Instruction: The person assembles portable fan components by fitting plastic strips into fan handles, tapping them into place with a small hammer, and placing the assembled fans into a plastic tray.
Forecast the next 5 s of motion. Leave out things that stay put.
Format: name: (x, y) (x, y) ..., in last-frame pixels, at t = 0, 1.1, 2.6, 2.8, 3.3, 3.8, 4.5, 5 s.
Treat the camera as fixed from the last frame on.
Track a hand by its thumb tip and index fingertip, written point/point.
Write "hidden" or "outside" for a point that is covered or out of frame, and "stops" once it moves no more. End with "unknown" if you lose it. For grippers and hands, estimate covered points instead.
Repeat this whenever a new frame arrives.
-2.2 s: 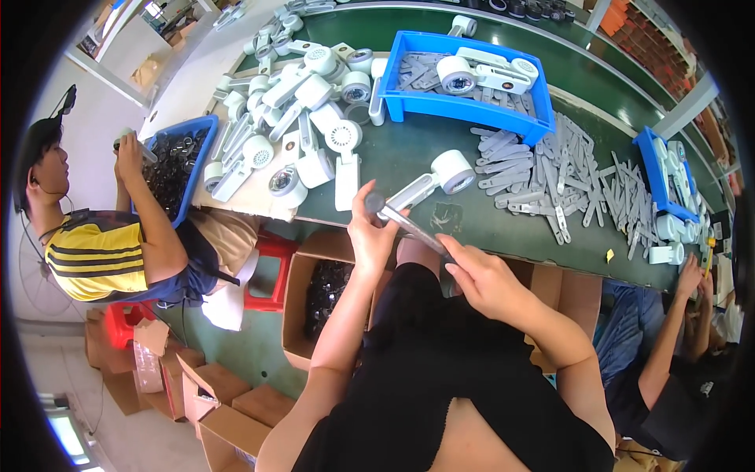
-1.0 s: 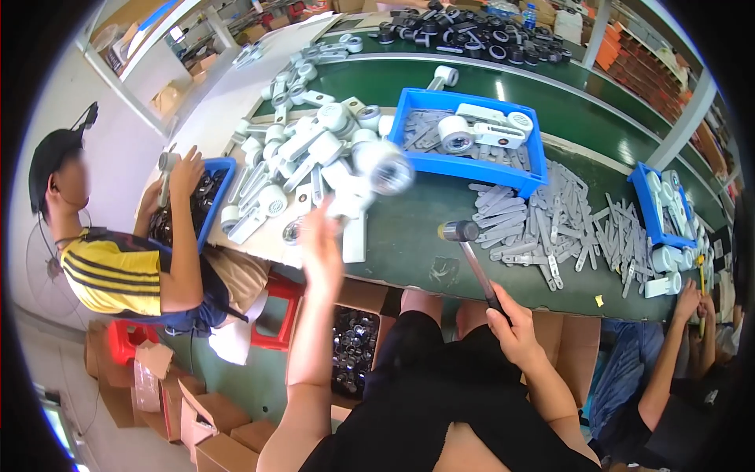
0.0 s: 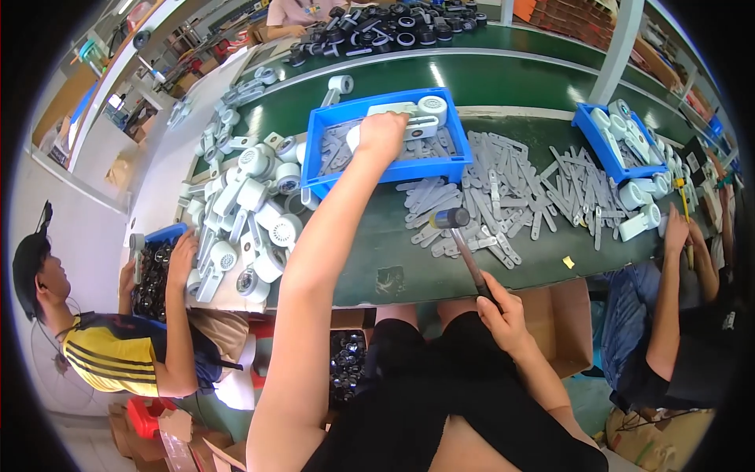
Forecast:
small hammer: (465, 250) (484, 256) (455, 264) (451, 266) (452, 271) (442, 271) (394, 249) (392, 244)
white handheld fan: (392, 130) (359, 231) (365, 220) (361, 221) (367, 242) (367, 242) (373, 240) (373, 240)
gray plastic strip: hidden hidden (362, 242) (360, 249) (354, 254) (352, 248) (349, 260) (350, 256)
left hand: (398, 136)/(402, 119) (418, 222)/(421, 205) (362, 237)/(351, 224) (354, 242)/(345, 224) (362, 257)/(339, 228) (349, 254)/(348, 245) (355, 255)/(352, 246) (358, 255)/(353, 249)
right hand: (479, 302)/(479, 272) (495, 306)/(495, 276) (473, 312)/(472, 282) (473, 313)/(472, 282) (473, 318)/(470, 288) (465, 318)/(461, 288) (428, 285)/(420, 257) (428, 283)/(419, 255)

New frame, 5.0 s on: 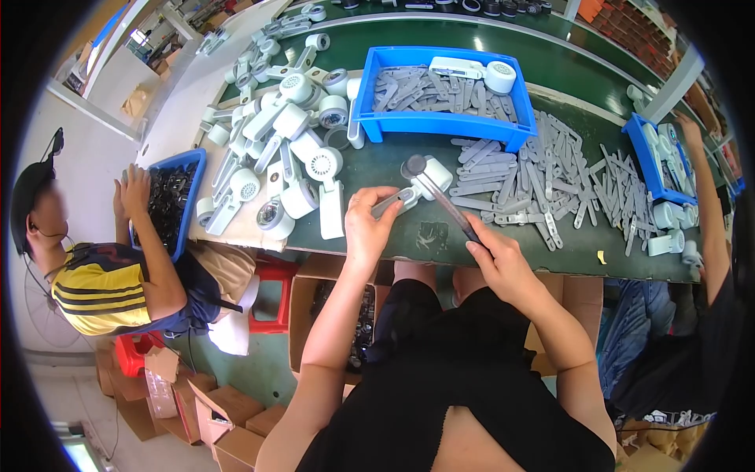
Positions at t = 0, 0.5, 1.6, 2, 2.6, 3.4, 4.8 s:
small hammer: (441, 197) (443, 193) (410, 230) (397, 243) (399, 237) (526, 245) (500, 234)
white handheld fan: (415, 191) (416, 189) (413, 195) (413, 195) (410, 192) (402, 195) (398, 182)
gray plastic strip: (388, 203) (391, 202) (395, 211) (396, 210) (396, 203) hidden (369, 172)
left hand: (397, 203)/(393, 196) (397, 204)/(395, 198) (393, 226)/(358, 192) (394, 225)/(355, 191) (391, 226)/(355, 193) (347, 190)/(371, 193) (371, 180)/(368, 164)
right hand: (472, 246)/(467, 215) (474, 242)/(469, 211) (450, 270)/(442, 237) (438, 281)/(428, 251) (440, 279)/(434, 248) (528, 296)/(533, 267) (512, 287)/(515, 257)

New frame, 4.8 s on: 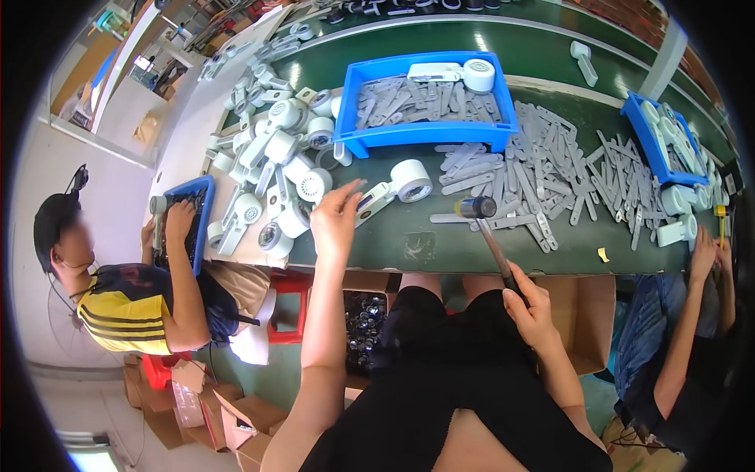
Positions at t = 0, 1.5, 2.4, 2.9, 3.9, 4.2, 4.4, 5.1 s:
small hammer: (490, 238) (407, 186) (402, 199) (407, 209) (428, 242) (423, 239) (426, 246) (387, 282)
white handheld fan: (387, 195) (396, 190) (407, 193) (408, 195) (419, 208) stops
gray plastic strip: (357, 189) (375, 197) (387, 207) (387, 210) (386, 220) (385, 215) (393, 212) (393, 209)
left hand: (360, 196)/(356, 181) (377, 199)/(375, 193) (387, 222)/(373, 211) (391, 220)/(377, 210) (373, 236)/(376, 220) (367, 229)/(366, 223) (371, 226)/(373, 213) (373, 228)/(373, 213)
right hand: (506, 292)/(507, 262) (443, 231)/(438, 200) (437, 247)/(429, 212) (441, 258)/(431, 223) (456, 280)/(452, 253) (455, 278)/(449, 250) (457, 284)/(453, 255) (415, 273)/(416, 267)

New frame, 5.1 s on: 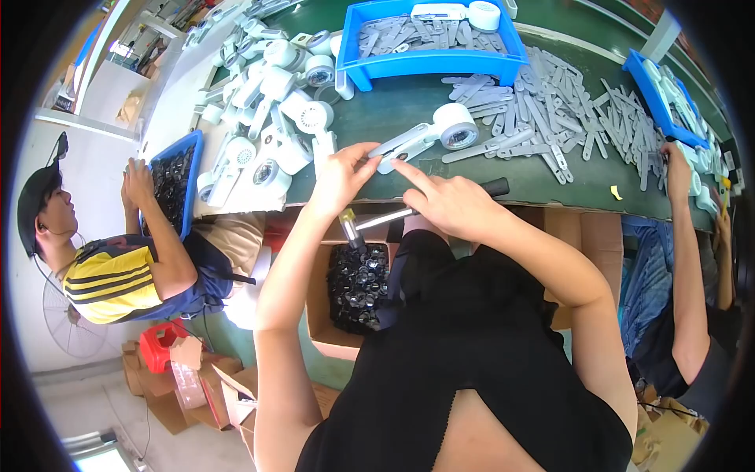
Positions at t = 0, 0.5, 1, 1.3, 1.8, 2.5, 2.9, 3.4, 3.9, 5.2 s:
small hammer: (395, 216) (391, 211) (395, 220) (391, 214) (390, 221) (385, 225) (442, 211) (426, 164) (417, 165) (433, 160)
left hand: (377, 161)/(377, 146) (379, 162)/(378, 147) (378, 166)/(379, 148) (377, 165)/(378, 147) (376, 163)/(379, 146) (382, 160)/(381, 143) (393, 166)/(383, 146) (395, 164)/(384, 150) (400, 165)/(383, 156) (402, 163)/(390, 149)
right hand: (426, 206)/(427, 198) (421, 200)/(416, 192) (423, 207)/(424, 202) (417, 205)/(419, 199) (415, 210)/(420, 203) (430, 221)/(429, 209) (480, 247)/(478, 225) (462, 203)/(461, 189) (457, 202)/(453, 184) (472, 194)/(469, 178)

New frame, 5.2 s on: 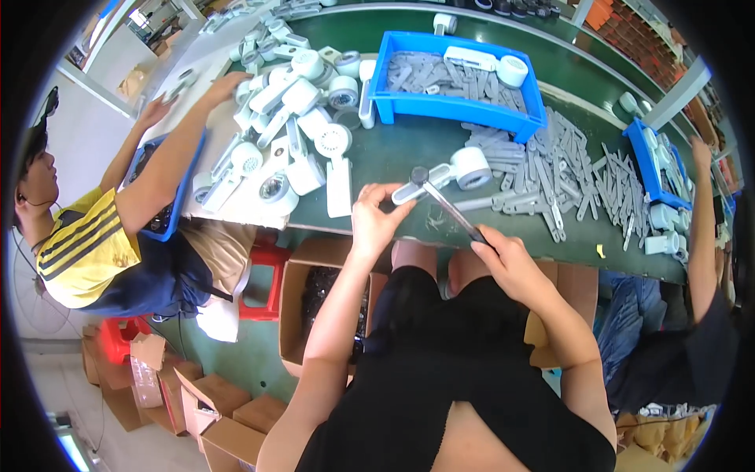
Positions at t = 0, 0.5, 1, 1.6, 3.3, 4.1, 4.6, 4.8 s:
small hammer: (448, 206) (440, 209) (484, 221) (450, 202) (516, 210) (499, 218) (503, 227) (499, 243)
white handheld fan: (446, 177) (442, 175) (434, 173) (428, 170) (408, 148) hidden hidden hidden
left hand: (411, 201)/(402, 185) (410, 204)/(399, 195) (406, 216)/(406, 202) (407, 209)/(397, 198) (379, 166)/(382, 157) (215, 136)/(205, 133) (445, 64)/(444, 53) (466, 75)/(470, 58)
right hand: (481, 244)/(478, 228) (477, 250)/(474, 233) (501, 264)/(498, 247) (481, 249)/(481, 229) (524, 258)/(519, 243) (510, 258)/(509, 242) (519, 263)/(517, 250) (526, 274)/(522, 263)

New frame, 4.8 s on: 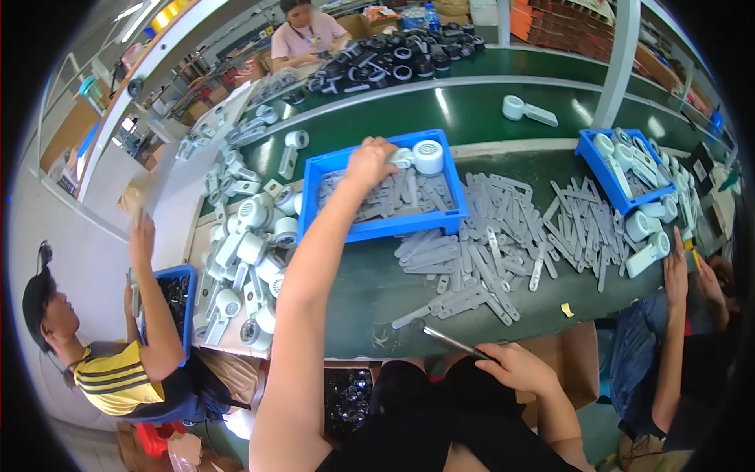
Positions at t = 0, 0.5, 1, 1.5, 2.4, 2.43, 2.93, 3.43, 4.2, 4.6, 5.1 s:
small hammer: (448, 340) (461, 320) (502, 299) (501, 303) (450, 319) (449, 319) (403, 307) (395, 308) (389, 322) (388, 323) (371, 337)
white handheld fan: (407, 157) (394, 158) (366, 285) (361, 291) (369, 285) (369, 285) (377, 289) (381, 288) (386, 291) stops
gray plastic strip: hidden hidden hidden (424, 263) (353, 293) (352, 293) (356, 298) (357, 303) (363, 308) stops
left hand: (394, 172)/(393, 153) (374, 179)/(362, 155) (358, 305)/(356, 282) (440, 282)/(440, 276) (354, 297)/(351, 285) (354, 297)/(352, 285) (357, 302)/(357, 290) (361, 303)/(358, 299) (367, 316)/(354, 307) (366, 319)/(352, 307) (362, 323)/(347, 311)
right hand: (479, 362)/(478, 350) (485, 349)/(484, 334) (511, 344)/(511, 328) (507, 348)/(505, 331) (467, 363)/(465, 343) (467, 363)/(464, 343) (427, 343)/(426, 326) (423, 339)/(421, 322) (415, 362)/(412, 342) (416, 358)/(414, 341) (406, 372)/(403, 353)

